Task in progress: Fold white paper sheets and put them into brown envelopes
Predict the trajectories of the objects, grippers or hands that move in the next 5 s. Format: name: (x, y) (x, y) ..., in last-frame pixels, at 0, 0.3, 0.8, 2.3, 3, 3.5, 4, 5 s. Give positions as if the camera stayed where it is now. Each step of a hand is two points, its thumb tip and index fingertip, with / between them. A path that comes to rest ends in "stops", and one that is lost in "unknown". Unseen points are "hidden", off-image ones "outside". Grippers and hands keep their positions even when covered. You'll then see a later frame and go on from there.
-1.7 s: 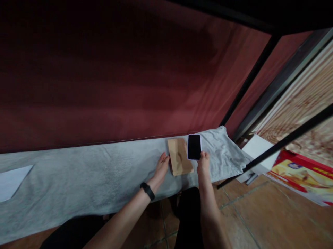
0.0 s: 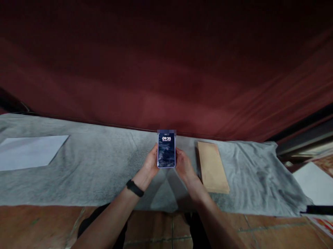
smartphone in a light purple case: (166, 149) (164, 148) (164, 148) (163, 147) (164, 148) (162, 157) outside outside
right hand: (176, 150)/(172, 149) (168, 158)/(168, 149) (163, 161)/(167, 148) (163, 158)/(168, 148) (169, 156)/(171, 148) (172, 163)/(168, 154) outside outside

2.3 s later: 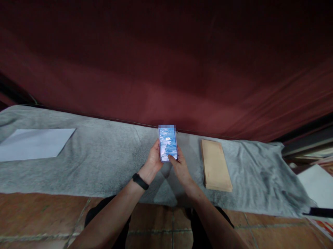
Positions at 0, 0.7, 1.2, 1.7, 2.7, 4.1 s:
smartphone in a light purple case: (168, 144) (169, 144) (168, 153) outside outside outside
left hand: (161, 140)/(168, 139) (163, 141)/(171, 139) (159, 149)/(171, 150) outside/(98, 248) outside outside
right hand: (168, 155)/(173, 145) (174, 152)/(175, 145) (178, 160)/(174, 151) outside outside outside

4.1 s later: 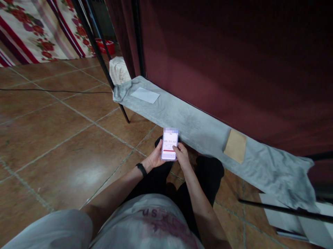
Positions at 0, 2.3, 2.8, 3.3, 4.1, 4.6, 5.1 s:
smartphone in a light purple case: (170, 145) (171, 148) (173, 140) (177, 142) stops
left hand: (162, 141)/(175, 143) (162, 141)/(176, 146) (167, 136)/(179, 140) (171, 138)/(181, 141) (168, 136)/(180, 138) (168, 138)/(179, 139) (170, 139)/(180, 141)

